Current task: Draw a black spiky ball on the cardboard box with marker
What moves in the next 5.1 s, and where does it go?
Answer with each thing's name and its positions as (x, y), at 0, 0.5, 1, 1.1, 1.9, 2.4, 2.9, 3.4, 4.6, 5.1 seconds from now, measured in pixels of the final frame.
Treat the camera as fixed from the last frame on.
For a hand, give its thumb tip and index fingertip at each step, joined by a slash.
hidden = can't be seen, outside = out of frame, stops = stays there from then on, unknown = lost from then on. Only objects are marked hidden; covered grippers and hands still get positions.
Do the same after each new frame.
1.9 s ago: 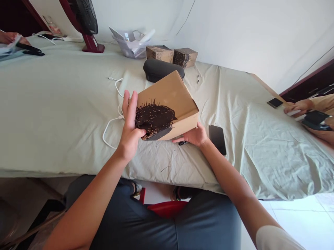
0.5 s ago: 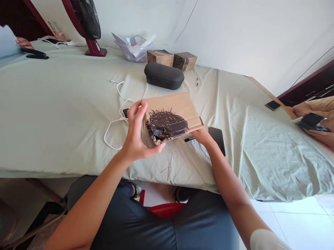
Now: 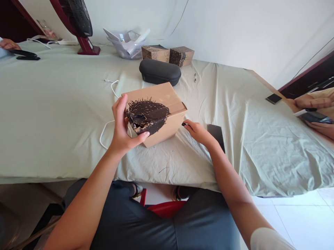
cardboard box with black spiky drawing: (155, 113) (157, 114) (158, 116) (159, 115) (152, 127) (139, 118) (141, 121) (143, 121) (155, 121) (156, 124)
black marker: (185, 125) (193, 114) (194, 114) (209, 107) (175, 168) (169, 179) (175, 173) (204, 163) (223, 133) (238, 141)
black marker cap: (185, 135) (186, 131) (187, 127) stops
left hand: (149, 136)/(125, 95) (151, 137)/(128, 96) (154, 139)/(130, 98) (156, 141)/(129, 98) (164, 139)/(127, 99) (161, 136)/(123, 101) (165, 138)/(139, 108) (161, 140)/(139, 108) (165, 147)/(139, 112) (167, 151)/(131, 109)
right hand: (184, 125)/(180, 125) (189, 119)/(188, 112) (192, 115)/(189, 114) (205, 109)/(200, 107) (164, 147)/(158, 149) (160, 152)/(154, 158) (161, 145)/(157, 154) (175, 137)/(174, 143) (194, 121)/(197, 129) (209, 128)/(212, 134)

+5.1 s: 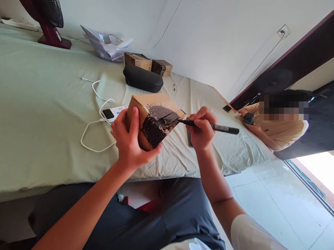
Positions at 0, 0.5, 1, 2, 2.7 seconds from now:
cardboard box with black spiky drawing: (154, 119) (154, 128) (150, 113) (147, 112) (147, 112)
black marker: (209, 126) (180, 151) (187, 133) (174, 120) (172, 124)
black smartphone: (190, 139) (190, 139) (190, 139) (190, 139) (196, 131)
left hand: (161, 143)/(135, 106) (155, 135)/(131, 103) (151, 133)/(128, 103) (144, 128)/(135, 115) (147, 132)/(140, 118)
right hand: (193, 121)/(195, 124) (165, 139)/(164, 140) (182, 129)/(179, 127) (171, 120)/(171, 126) (187, 133)/(195, 132)

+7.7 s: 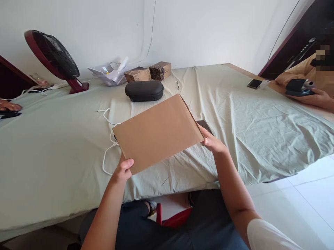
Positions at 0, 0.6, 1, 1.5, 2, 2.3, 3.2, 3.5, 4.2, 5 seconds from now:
cardboard box with black spiky drawing: (158, 133) (174, 145) (175, 142) (170, 133) (168, 146) (173, 129) (153, 130) (152, 143) (142, 138) (150, 136)
left hand: (129, 156)/(137, 139) (150, 175)/(148, 140) (155, 173)/(154, 146) (145, 171)/(132, 133) (152, 165)/(139, 143) (143, 169)/(139, 132) (131, 149)/(128, 130) unknown
right hand: (203, 143)/(183, 118) (198, 160)/(195, 117) (199, 160)/(195, 118) (196, 158)/(201, 108) (204, 136)/(184, 117) (205, 130)/(196, 116) (181, 144)/(178, 118) (175, 164)/(168, 125) (168, 163)/(164, 130) (170, 168)/(172, 120)

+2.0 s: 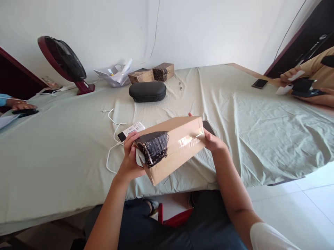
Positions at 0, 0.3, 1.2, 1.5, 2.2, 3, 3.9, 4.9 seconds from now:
cardboard box with black spiky drawing: (170, 146) (175, 129) (155, 130) (154, 143) (144, 137) (152, 135) (153, 127) (159, 145)
left hand: (154, 164)/(141, 142) (145, 167)/(141, 131) (134, 148)/(131, 129) unknown
right hand: (206, 136)/(186, 117) (207, 130)/(198, 116) (182, 144)/(180, 118) (177, 163)/(170, 124) (169, 162)/(166, 129) (172, 167)/(174, 120) (163, 162)/(181, 118) (167, 155)/(178, 121)

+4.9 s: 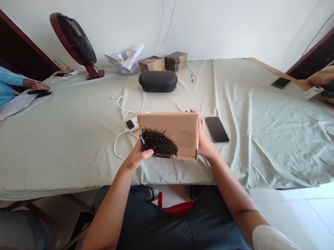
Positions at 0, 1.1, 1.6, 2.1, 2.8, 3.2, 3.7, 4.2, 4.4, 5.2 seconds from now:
cardboard box with black spiky drawing: (169, 135) (154, 122) (159, 122) (164, 122) (161, 125) (159, 122) (158, 122) (165, 124) (165, 122) (176, 132)
black marker: hidden (189, 118) (190, 107) (208, 104) (193, 157) (203, 164) (197, 160) (205, 147) (213, 139) (222, 158)
left hand: (147, 148)/(153, 132) (154, 139)/(142, 120) unknown
right hand: (176, 147)/(194, 112) (186, 123)/(189, 117) (191, 112)/(190, 111) (201, 107)/(200, 103) (177, 143)/(173, 143) (186, 146)/(181, 151) (185, 151)/(179, 154) (194, 137)/(189, 139) (201, 128)/(197, 130) (202, 152)/(200, 156)

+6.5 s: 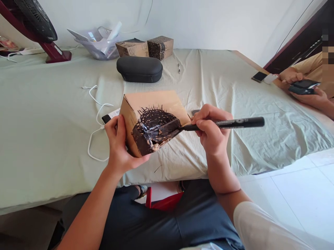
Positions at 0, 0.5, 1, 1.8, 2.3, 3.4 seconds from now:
cardboard box with black spiky drawing: (153, 122) (144, 117) (129, 112) (132, 108) (132, 108) (137, 110)
black marker: (223, 124) (185, 151) (211, 107) (166, 150) (174, 151) (179, 118)
black marker cap: (172, 120) (172, 120) (172, 120) (147, 144) (140, 143) (174, 114)
left hand: (152, 150)/(121, 114) (147, 144)/(115, 111) (131, 133)/(124, 119) (152, 148)/(152, 137) (143, 144)/(149, 137) (140, 132)/(120, 107)
right hand: (196, 121)/(199, 129) (171, 139)/(169, 147) (203, 103)/(200, 95) (156, 150)/(154, 154) (156, 150)/(153, 150) (183, 128)/(178, 118)

